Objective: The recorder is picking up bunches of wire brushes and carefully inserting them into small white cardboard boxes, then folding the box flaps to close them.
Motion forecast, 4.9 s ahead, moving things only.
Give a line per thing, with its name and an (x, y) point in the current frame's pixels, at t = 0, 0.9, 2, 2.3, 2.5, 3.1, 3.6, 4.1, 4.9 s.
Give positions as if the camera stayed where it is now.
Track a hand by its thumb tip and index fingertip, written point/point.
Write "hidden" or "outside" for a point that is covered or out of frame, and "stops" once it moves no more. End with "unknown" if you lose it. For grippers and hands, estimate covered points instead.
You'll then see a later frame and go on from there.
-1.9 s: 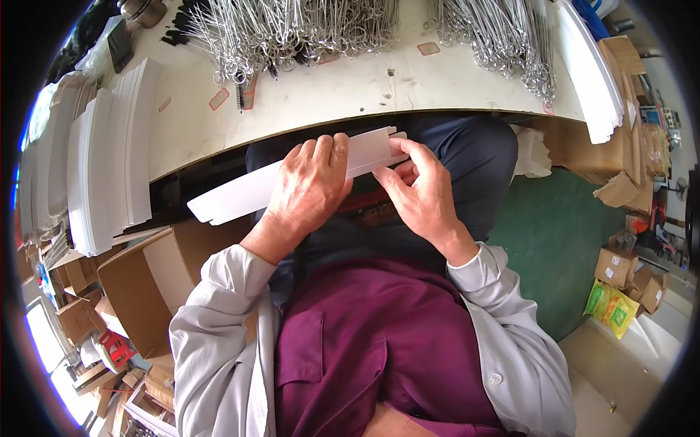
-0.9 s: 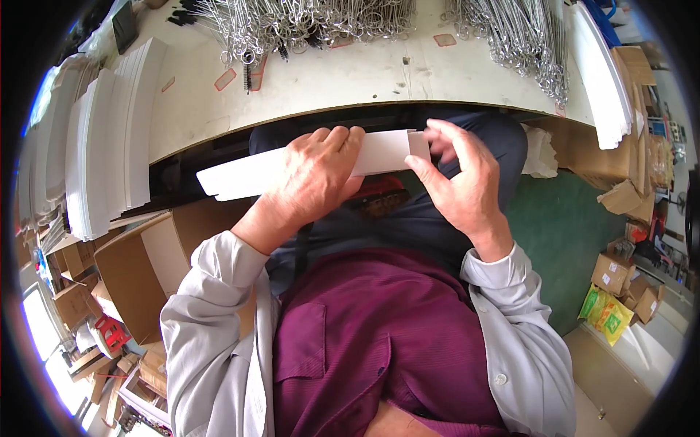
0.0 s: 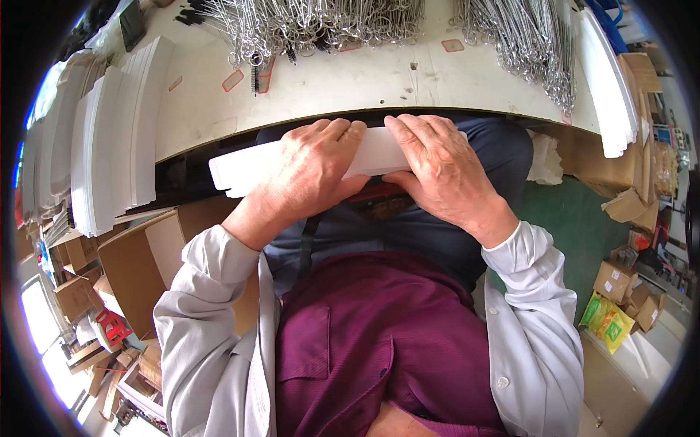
long white cardboard box: (341, 154) (353, 110) (363, 98) (361, 101) (365, 99) (343, 151) (349, 148) (356, 156) (368, 162)
left hand: (356, 172)/(360, 125) (346, 137)/(343, 81) (357, 125)/(353, 78) (289, 135)/(297, 88) (284, 134)/(295, 88) (316, 183)/(312, 132) (351, 181)/(334, 140) (355, 189)/(339, 147) (371, 186)/(366, 129)
right hand: (396, 170)/(396, 120) (420, 134)/(421, 81) (373, 126)/(368, 75) (432, 110)/(437, 62) (433, 109)/(444, 61) (436, 127)/(417, 101) (412, 151)/(421, 118) (387, 162)/(393, 136) (377, 163)/(378, 170)

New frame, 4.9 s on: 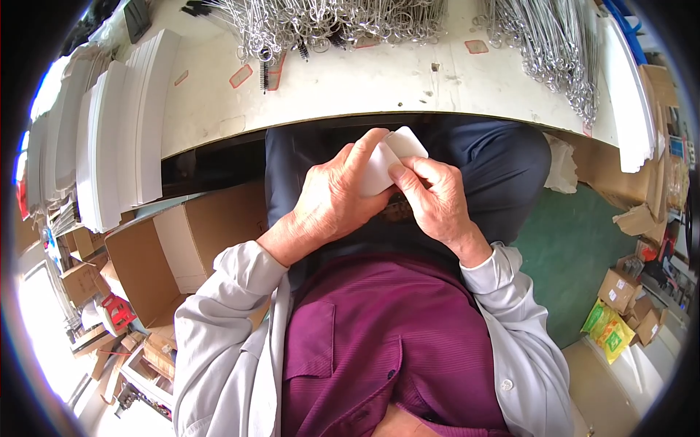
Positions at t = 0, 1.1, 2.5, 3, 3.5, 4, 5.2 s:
long white cardboard box: (383, 165) (379, 173) (378, 170) (379, 169) (378, 171) (379, 176) (379, 181)
left hand: (384, 189)/(382, 130) (390, 199)/(385, 150) (386, 189)/(382, 148) (385, 186)/(381, 148) (385, 187)/(378, 148) (383, 192)/(379, 152) (384, 194)/(378, 158)
right hand: (393, 167)/(393, 173) (385, 177)/(384, 163) (387, 175)/(392, 153) (402, 161)/(396, 148) (397, 161)/(392, 150) (394, 166)/(391, 159) (391, 171)/(389, 164)

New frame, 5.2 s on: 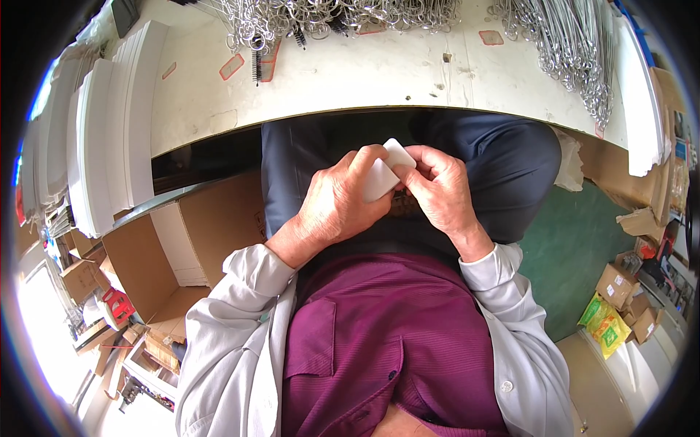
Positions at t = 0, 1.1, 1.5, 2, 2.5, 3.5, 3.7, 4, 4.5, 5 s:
long white cardboard box: (383, 176) (384, 177) (378, 178) (369, 182) (371, 185) (383, 187) stops
left hand: (388, 190)/(382, 152) (388, 191)/(383, 155) (390, 193)/(381, 152) (387, 194)/(367, 143) (388, 195)/(371, 147) (402, 200)/(382, 154) stops
right hand: (396, 166)/(393, 158) (396, 167)/(394, 159) (393, 171)/(390, 153) (374, 192)/(380, 161) (378, 181)/(376, 164) (394, 173)/(390, 171) stops

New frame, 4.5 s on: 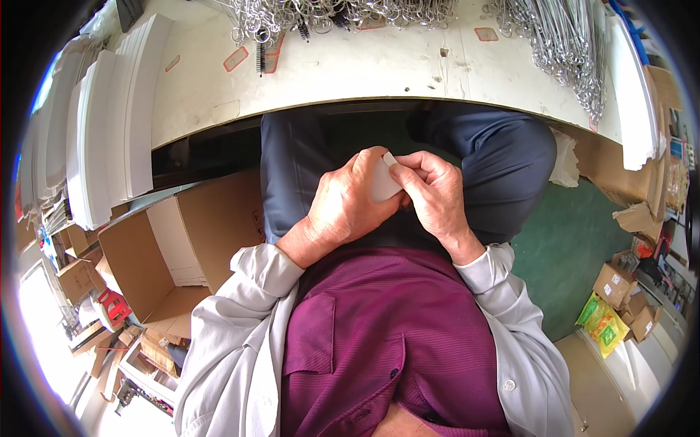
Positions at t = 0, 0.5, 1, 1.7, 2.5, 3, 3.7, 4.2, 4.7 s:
left hand: (397, 192)/(384, 148) (397, 192)/(384, 149) (398, 192)/(383, 149) (400, 193)/(382, 150) (394, 192)/(382, 150) (393, 190)/(382, 149) (399, 192)/(382, 152) (398, 193)/(377, 173) (396, 195)/(378, 164)

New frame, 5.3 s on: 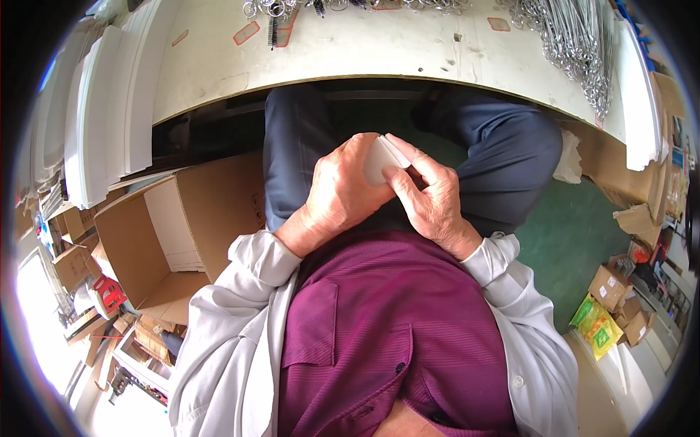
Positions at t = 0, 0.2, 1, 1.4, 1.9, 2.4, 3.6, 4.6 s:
right hand: (386, 171)/(389, 138) (384, 171)/(386, 139) (412, 153)/(392, 134) (405, 149)/(384, 134) (385, 166)/(389, 130) (380, 175)/(380, 140) (381, 169)/(385, 139) (397, 155)/(394, 140)

